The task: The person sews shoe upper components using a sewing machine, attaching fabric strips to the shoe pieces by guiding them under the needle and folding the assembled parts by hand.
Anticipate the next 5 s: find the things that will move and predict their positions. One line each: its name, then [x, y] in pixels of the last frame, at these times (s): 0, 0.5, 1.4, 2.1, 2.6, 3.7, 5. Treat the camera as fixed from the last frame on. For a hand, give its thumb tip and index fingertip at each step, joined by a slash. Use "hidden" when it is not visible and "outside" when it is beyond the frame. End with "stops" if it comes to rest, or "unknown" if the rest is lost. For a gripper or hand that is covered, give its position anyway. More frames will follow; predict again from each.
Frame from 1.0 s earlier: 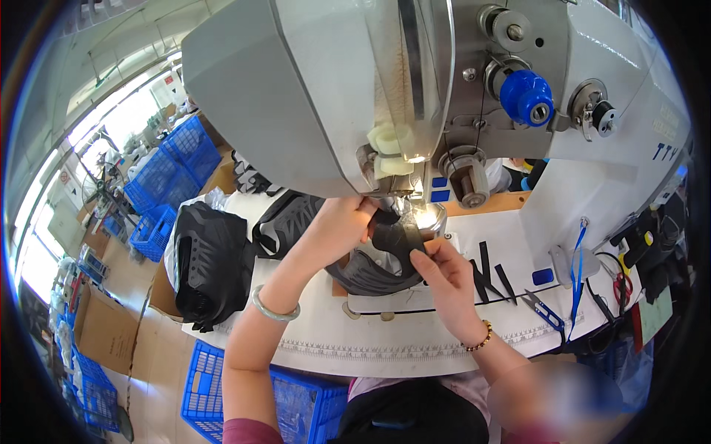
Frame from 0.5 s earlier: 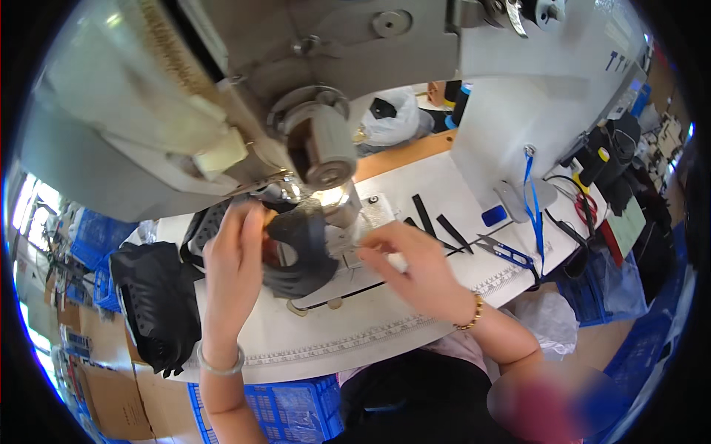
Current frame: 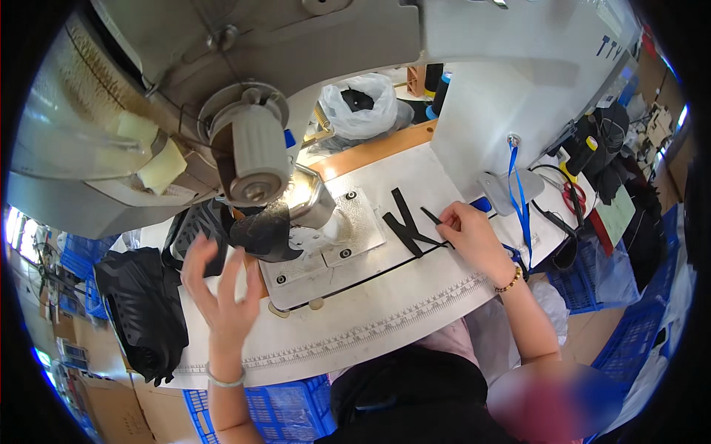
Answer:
black shoe upper: [264, 231] [264, 231] [264, 231] [264, 231] [264, 231] [265, 266] [279, 265]
black fabric strip: [437, 222] [366, 285] [365, 282] [345, 281] [338, 283] [196, 239] [254, 209]
left hand: [246, 263]/[240, 253] [360, 289]/[359, 281] [357, 290]/[359, 275] [339, 286]/[337, 277] [324, 292]/[326, 287] [181, 250]/[194, 255] [257, 217]/[260, 226]
right hand: [445, 230]/[449, 219] [382, 293]/[381, 273] [374, 285]/[375, 273] [355, 290]/[351, 264] [359, 288]/[340, 273] [276, 251]/[270, 236] [299, 253]/[286, 211]

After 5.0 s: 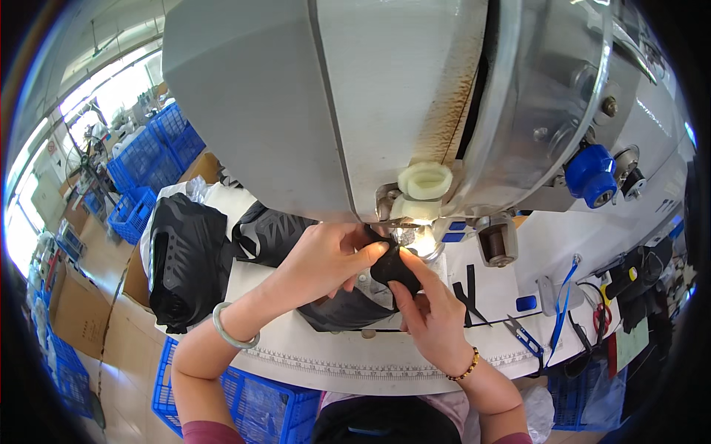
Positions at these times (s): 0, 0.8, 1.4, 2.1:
left hand: [379, 249]/[371, 255] [381, 249]/[383, 246] [381, 245]/[375, 255] [379, 240]/[365, 262]
right hand: [397, 290]/[405, 254] [396, 298]/[406, 261] [397, 295]/[407, 260] [400, 291]/[414, 276]

